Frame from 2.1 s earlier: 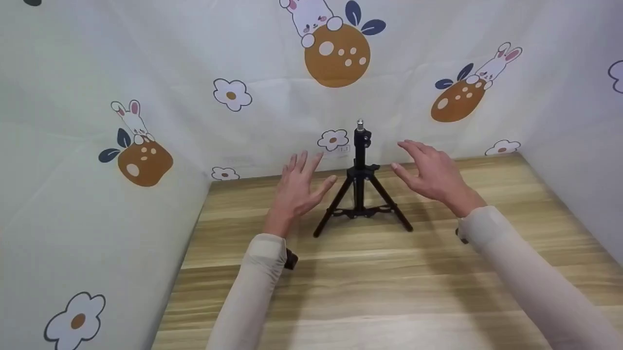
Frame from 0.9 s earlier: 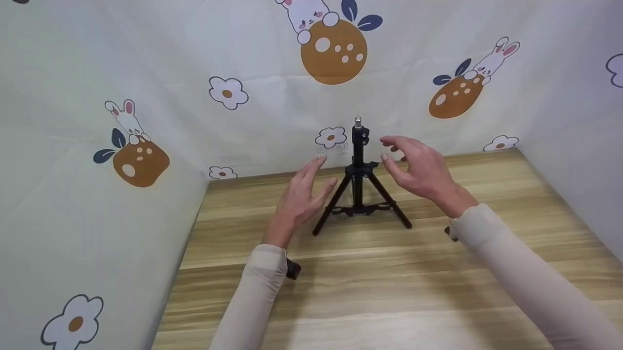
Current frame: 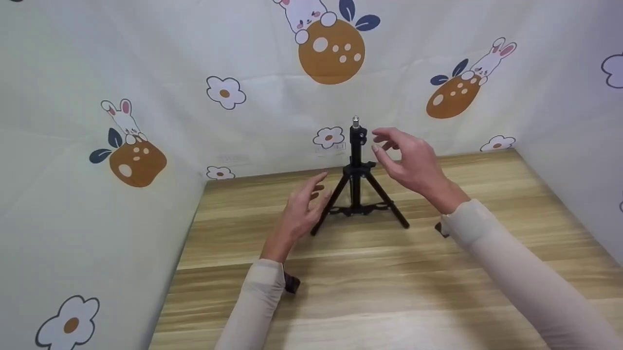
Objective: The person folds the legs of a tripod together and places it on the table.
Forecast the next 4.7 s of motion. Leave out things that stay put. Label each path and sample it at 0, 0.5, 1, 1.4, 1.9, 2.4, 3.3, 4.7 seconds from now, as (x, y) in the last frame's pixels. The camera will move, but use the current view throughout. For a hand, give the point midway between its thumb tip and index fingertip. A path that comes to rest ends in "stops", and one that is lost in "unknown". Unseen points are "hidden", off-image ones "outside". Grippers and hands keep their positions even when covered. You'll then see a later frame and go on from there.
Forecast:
left hand: (325, 186) (330, 198) (330, 203) (330, 203) (331, 203) (330, 202) (331, 201) (334, 198)
right hand: (369, 143) (362, 135) (358, 137) stops

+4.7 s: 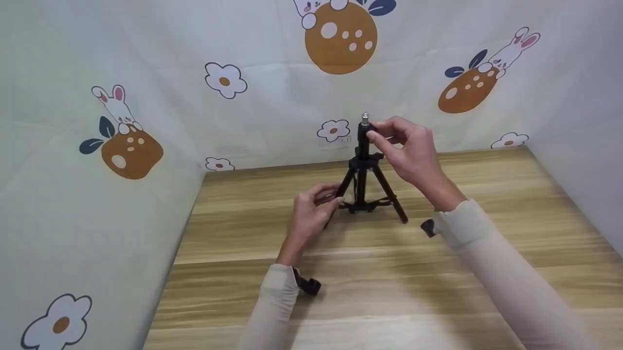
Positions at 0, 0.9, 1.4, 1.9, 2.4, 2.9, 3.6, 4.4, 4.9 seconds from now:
left hand: (338, 195) (342, 192) (342, 191) (343, 190) (344, 188) (345, 187) stops

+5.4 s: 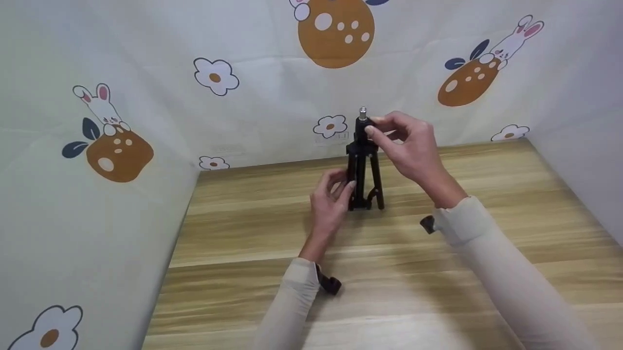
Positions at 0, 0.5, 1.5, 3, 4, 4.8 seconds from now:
right hand: (364, 129) (362, 130) (369, 156) (367, 176) stops

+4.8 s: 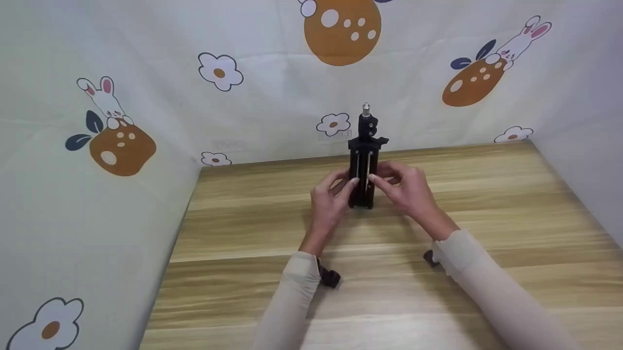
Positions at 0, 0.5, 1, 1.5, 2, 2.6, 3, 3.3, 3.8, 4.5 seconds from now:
left hand: (352, 179) (350, 176) (348, 175) (347, 176) (346, 175) (359, 186) stops
right hand: (367, 177) (365, 178) (364, 181) (377, 164) (372, 166) stops

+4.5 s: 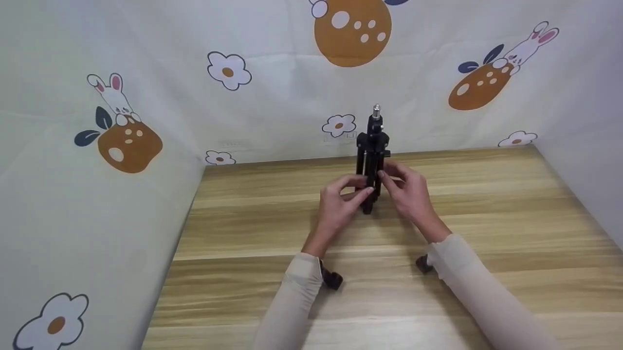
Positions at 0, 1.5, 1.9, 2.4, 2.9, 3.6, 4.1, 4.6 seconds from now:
black tripod stand: (372, 161) (373, 161) (372, 162) (373, 161) (371, 162) (370, 162) (370, 163) (362, 169)
left hand: (366, 188) (367, 185) (361, 150) (376, 124) (373, 124) (357, 123) (340, 127) (317, 141)
right hand: (376, 171) (373, 193) (372, 199) (371, 199) (370, 198) (381, 197) (394, 193) (399, 193)

